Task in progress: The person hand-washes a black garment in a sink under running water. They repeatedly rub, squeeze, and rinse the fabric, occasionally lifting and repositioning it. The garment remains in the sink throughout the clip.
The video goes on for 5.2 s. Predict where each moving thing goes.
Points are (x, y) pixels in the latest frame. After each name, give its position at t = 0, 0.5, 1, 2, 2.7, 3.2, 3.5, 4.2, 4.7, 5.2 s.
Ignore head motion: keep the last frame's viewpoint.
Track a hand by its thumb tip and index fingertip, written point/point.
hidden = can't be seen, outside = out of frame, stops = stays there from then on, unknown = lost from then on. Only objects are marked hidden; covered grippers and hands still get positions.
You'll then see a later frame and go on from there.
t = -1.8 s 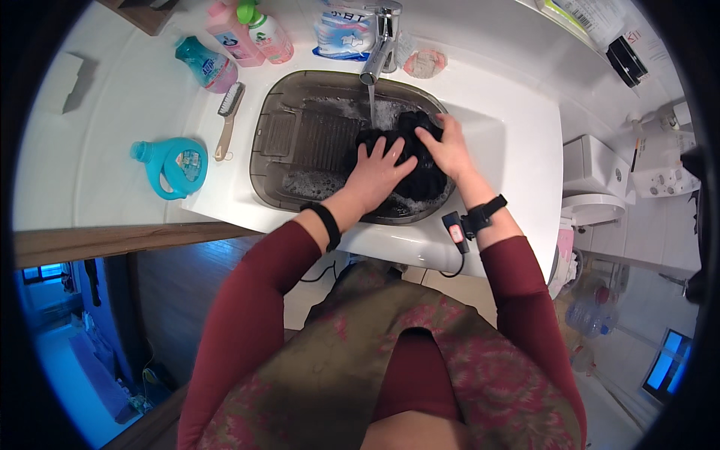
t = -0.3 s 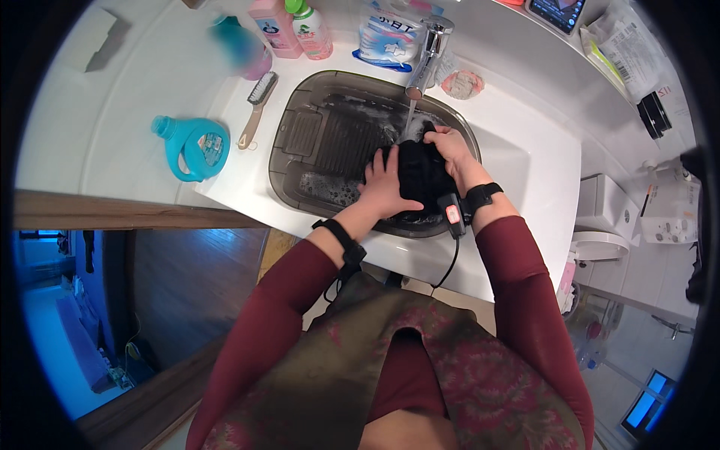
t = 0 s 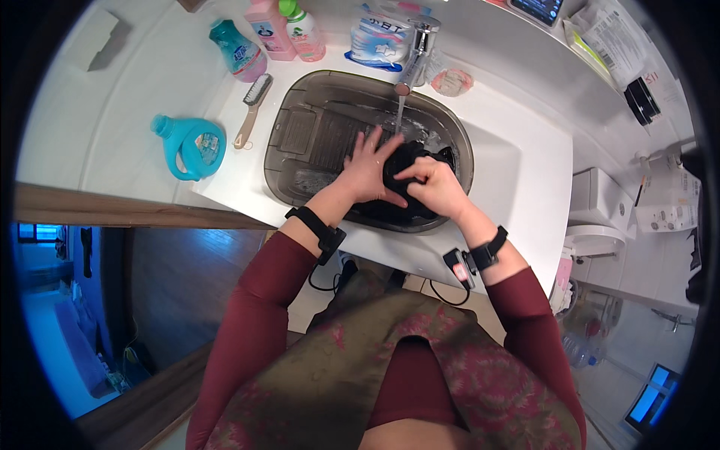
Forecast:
black garment: (407, 178) (417, 185) (415, 164) (416, 182) (414, 162) (422, 179) (410, 186) (415, 165) (416, 169) (421, 168)
left hand: (398, 208)/(398, 136) (404, 218)/(415, 162) (419, 188)/(412, 127) (410, 232)/(396, 168) (408, 186)/(397, 121) (396, 201)/(425, 155) (403, 239)/(389, 173) (410, 191)/(394, 130) (397, 211)/(386, 148) (382, 172)/(363, 110)
right hand: (412, 189)/(399, 179) (432, 206)/(434, 169) (425, 173)/(426, 145) (411, 224)/(438, 188) (410, 158)/(434, 139) (430, 195)/(454, 145) (402, 227)/(411, 179) (409, 177)/(411, 127) (433, 210)/(449, 163) (473, 148)/(469, 117)

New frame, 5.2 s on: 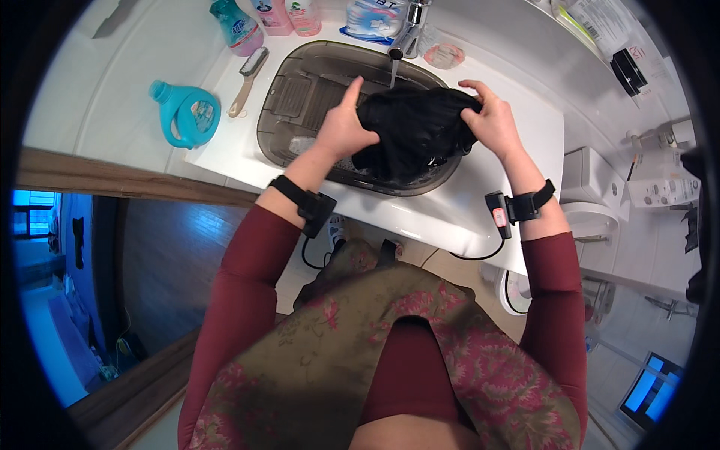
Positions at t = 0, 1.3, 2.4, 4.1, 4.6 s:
black garment: (414, 130) (392, 122) (406, 135) (408, 140) (416, 154)
left hand: (375, 134)/(358, 76) (382, 170)/(398, 127) (379, 120)/(358, 103) (403, 113)/(386, 93) (421, 165)/(436, 166)
right hand: (465, 112)/(461, 83) (403, 174)/(412, 134) (454, 127)/(430, 127) (414, 161)/(426, 147) (415, 132)/(411, 127)

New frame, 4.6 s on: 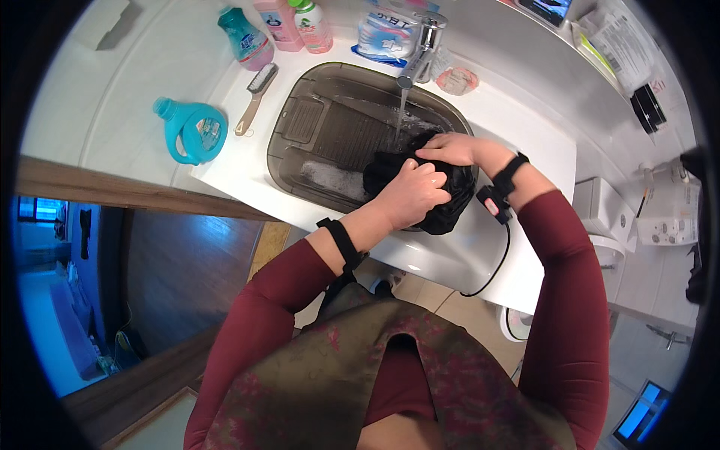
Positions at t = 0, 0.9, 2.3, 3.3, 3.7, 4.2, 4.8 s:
black garment: (422, 186) (409, 166) (412, 164) (414, 170) (413, 170) (406, 162) (398, 164)
left hand: (426, 198)/(441, 200) (410, 198)/(414, 142) (407, 217)/(405, 153) (424, 153)/(400, 124) (396, 233)/(387, 172) (398, 198)/(392, 142) (394, 157)/(367, 172)
right hand: (423, 162)/(419, 155) (417, 183)/(431, 156) (408, 203)/(418, 156) (411, 205)/(430, 164) (401, 224)/(422, 172) (403, 188)/(414, 146) (404, 152)/(424, 137)

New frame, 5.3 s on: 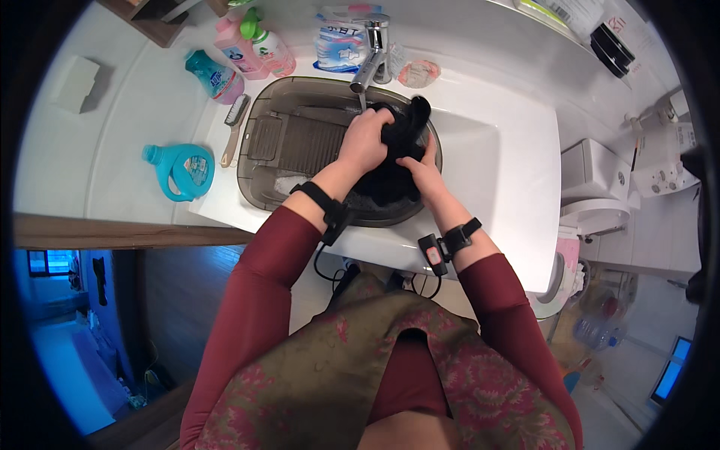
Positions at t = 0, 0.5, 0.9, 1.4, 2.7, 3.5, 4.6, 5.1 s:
black garment: (394, 152) (391, 164) (386, 154) (387, 159) (386, 153) (387, 176) stops
left hand: (378, 139)/(388, 123) (381, 220)/(387, 168) (381, 209)/(383, 143) (385, 174)/(378, 123) (377, 180)/(381, 166) (370, 207)/(380, 157) (374, 211)/(381, 148) (373, 207)/(376, 154)
right hand: (397, 156)/(430, 132) (394, 221)/(402, 167) (386, 201)/(396, 143) (387, 179)/(395, 132) (412, 168)/(408, 165) (407, 208)/(398, 166) (398, 207)/(394, 148) (400, 209)/(387, 159)

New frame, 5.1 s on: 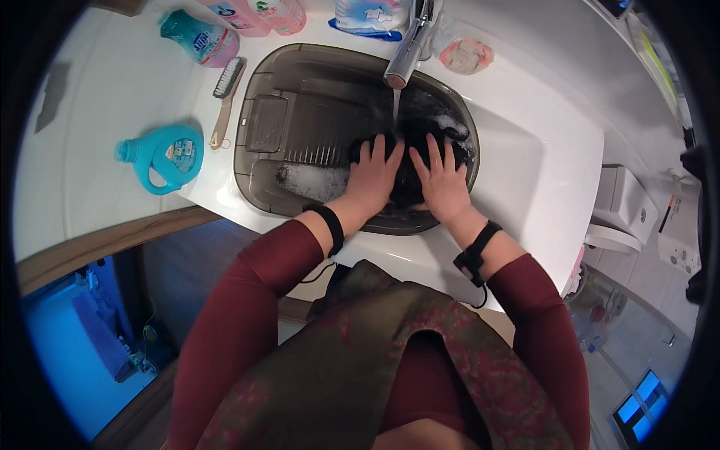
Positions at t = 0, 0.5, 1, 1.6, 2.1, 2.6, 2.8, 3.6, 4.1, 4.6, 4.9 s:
black garment: (407, 166) (409, 147) (407, 154) (393, 139) (392, 136) (388, 134) (381, 137) (331, 145) (327, 162) (396, 173) (404, 184)
translucent gray washboard basin: (351, 136) (351, 136) (351, 136) (340, 135) (322, 134) (314, 134) (305, 140) (246, 182) (240, 227) (309, 228) (353, 179)
left hand: (388, 200)/(399, 142) (392, 180)/(398, 117) (361, 171)/(341, 113) (252, 134)/(246, 124) (224, 153)/(223, 127) (212, 172)/(205, 133) (206, 188)/(196, 144) (193, 294)/(148, 200) (161, 348)/(101, 244) (190, 285)/(158, 201) (230, 197)/(228, 141)
right hand: (418, 207)/(411, 149) (422, 177)/(409, 114) (407, 164)/(464, 162) (400, 139)/(452, 153) (418, 140)/(440, 145) (422, 141)/(424, 140) (422, 141)/(408, 139) (385, 154)/(355, 150) (397, 174)/(360, 159) (460, 196)/(433, 175) (436, 209)/(438, 172)

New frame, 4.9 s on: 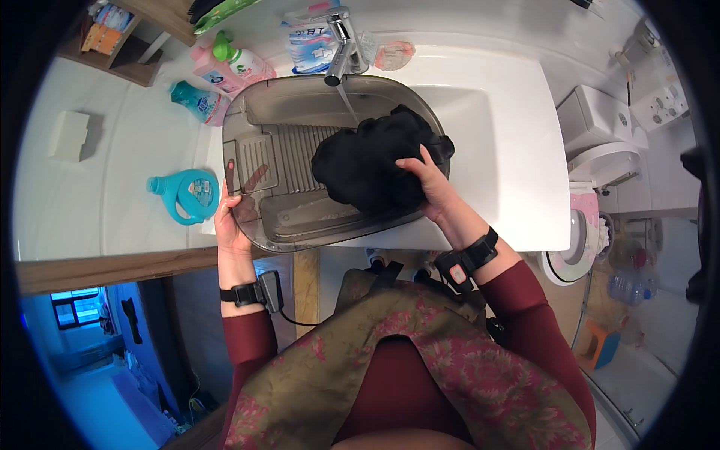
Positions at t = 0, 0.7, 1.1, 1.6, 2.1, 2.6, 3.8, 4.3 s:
black garment: (377, 163) (408, 163) (375, 161) stops
translucent gray washboard basin: (328, 161) (331, 147) (306, 146) (282, 149) (317, 147) (337, 147) (322, 140) (326, 139)
scrub brush with beige handle: (282, 168) (282, 168) (282, 168) (282, 168) (282, 168) hidden (271, 166) (229, 155)
left hand: (241, 195)/(235, 159) (285, 188)/(276, 167) (285, 191)/(266, 157) (264, 197)/(276, 167) (314, 159)/(329, 150) (344, 162)/(356, 159) (287, 166)/(283, 169) (239, 161)/(236, 157)
right hand: (398, 160)/(397, 140) (426, 162)/(437, 122) (372, 199)/(369, 148) (312, 236)/(314, 215) (327, 242)/(320, 226) (322, 255)/(313, 232) (316, 234)/(315, 218) (309, 231)/(309, 217)

